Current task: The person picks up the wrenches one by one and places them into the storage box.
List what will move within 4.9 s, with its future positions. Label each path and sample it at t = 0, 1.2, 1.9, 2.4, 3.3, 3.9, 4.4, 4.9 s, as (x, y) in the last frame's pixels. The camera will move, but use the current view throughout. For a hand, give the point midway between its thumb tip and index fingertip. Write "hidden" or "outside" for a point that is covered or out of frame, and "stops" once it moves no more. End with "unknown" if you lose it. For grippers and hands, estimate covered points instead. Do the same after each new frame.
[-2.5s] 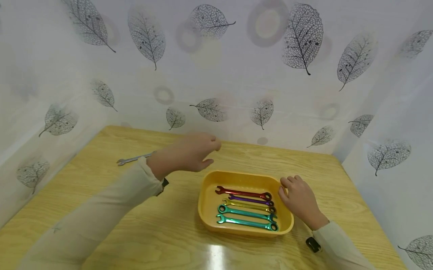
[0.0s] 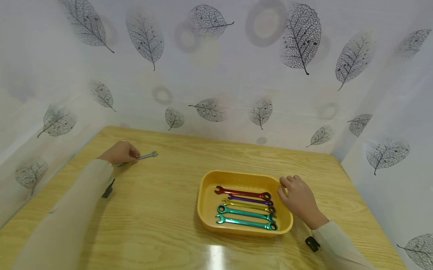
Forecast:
silver open-end wrench: (137, 158) (137, 158) (137, 158) (136, 157) (137, 156) (138, 153) (148, 148) (161, 144)
left hand: (138, 160) (133, 161) (131, 162) (129, 161) (131, 159) (131, 155) (142, 151) (155, 147)

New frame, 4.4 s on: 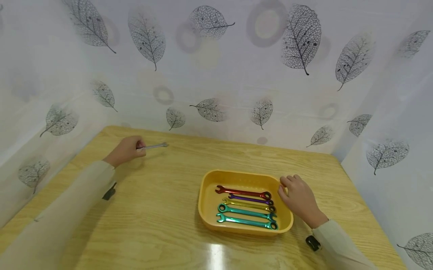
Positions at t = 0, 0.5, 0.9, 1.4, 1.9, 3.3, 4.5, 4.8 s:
silver open-end wrench: (149, 147) (162, 143) (174, 142) (200, 150) (226, 162) (257, 179) (259, 184) (258, 186)
left hand: (143, 151) (156, 147) (170, 146) (193, 154) (217, 165) (251, 181) (257, 185) (257, 186)

